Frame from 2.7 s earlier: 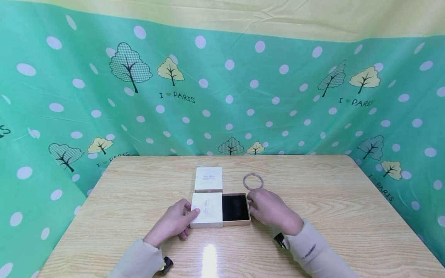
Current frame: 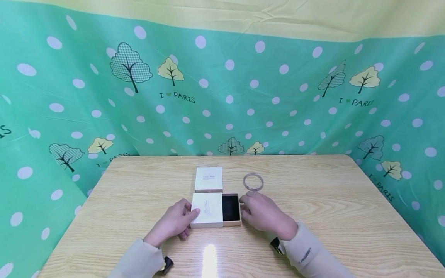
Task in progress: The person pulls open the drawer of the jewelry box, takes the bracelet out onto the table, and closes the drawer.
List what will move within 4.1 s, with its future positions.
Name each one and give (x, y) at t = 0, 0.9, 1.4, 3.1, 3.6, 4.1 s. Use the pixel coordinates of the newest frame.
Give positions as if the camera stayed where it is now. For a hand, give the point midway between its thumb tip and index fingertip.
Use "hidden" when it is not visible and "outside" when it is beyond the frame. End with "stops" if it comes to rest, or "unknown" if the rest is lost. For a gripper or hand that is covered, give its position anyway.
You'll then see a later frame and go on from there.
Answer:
right hand: (240, 210) (237, 212) (236, 213) (232, 216) stops

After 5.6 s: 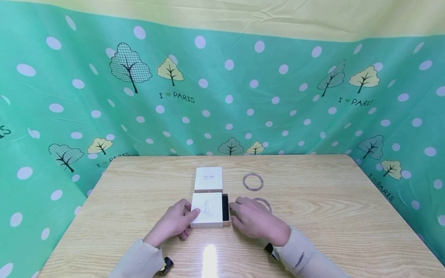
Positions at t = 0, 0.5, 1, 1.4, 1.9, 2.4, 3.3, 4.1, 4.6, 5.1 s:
right hand: (228, 215) (227, 216) (223, 216) (223, 217) (221, 209) (215, 207) (214, 209) stops

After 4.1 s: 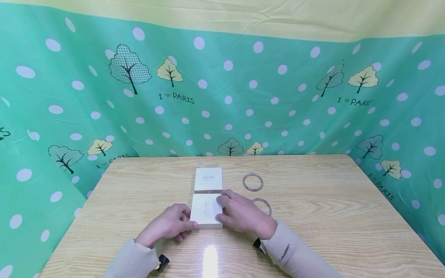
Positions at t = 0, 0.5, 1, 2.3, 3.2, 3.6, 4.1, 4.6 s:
left hand: (192, 225) (193, 225) (192, 223) (191, 219) (191, 215) (192, 212) stops

